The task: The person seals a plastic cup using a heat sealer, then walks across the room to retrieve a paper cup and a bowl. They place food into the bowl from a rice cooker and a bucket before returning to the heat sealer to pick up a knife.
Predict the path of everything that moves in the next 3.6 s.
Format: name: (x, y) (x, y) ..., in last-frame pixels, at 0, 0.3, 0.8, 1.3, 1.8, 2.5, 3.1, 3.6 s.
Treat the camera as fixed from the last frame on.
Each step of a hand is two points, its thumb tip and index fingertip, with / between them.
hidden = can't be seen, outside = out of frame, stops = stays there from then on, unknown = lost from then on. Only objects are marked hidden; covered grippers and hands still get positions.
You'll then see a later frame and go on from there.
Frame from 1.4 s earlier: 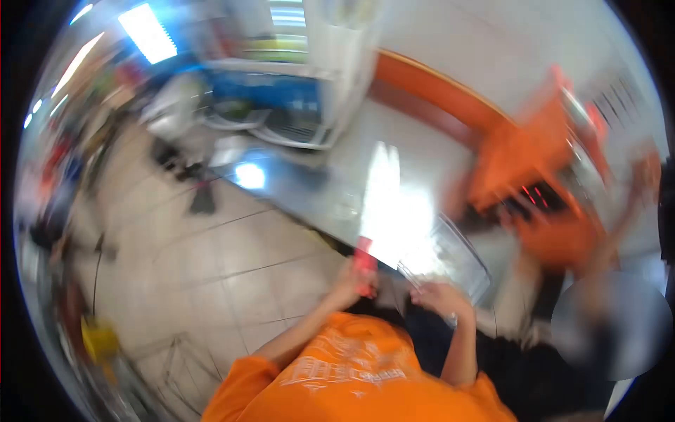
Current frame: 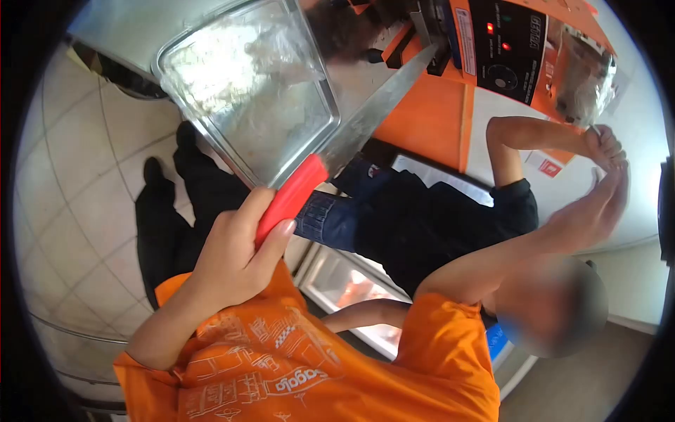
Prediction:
knife with red handle: (343, 146) (337, 127) (342, 110) (359, 79) (368, 66) (376, 59) (434, 15) (457, 1)
left hand: (289, 222)/(280, 208) (317, 199)/(306, 191) (340, 183)/(328, 173) (376, 152)/(363, 96) (386, 118)/(376, 70) (405, 113)/(388, 66) (582, 77)/(552, 33) (625, 84)/(591, 45)
right hand: (603, 159)/(612, 151) (596, 82)/(623, 94) (557, 48)/(600, 55) (560, 51)/(604, 67) (562, 50)/(597, 58) (560, 50)/(602, 62) (561, 52)/(601, 65) (559, 50)/(605, 70)

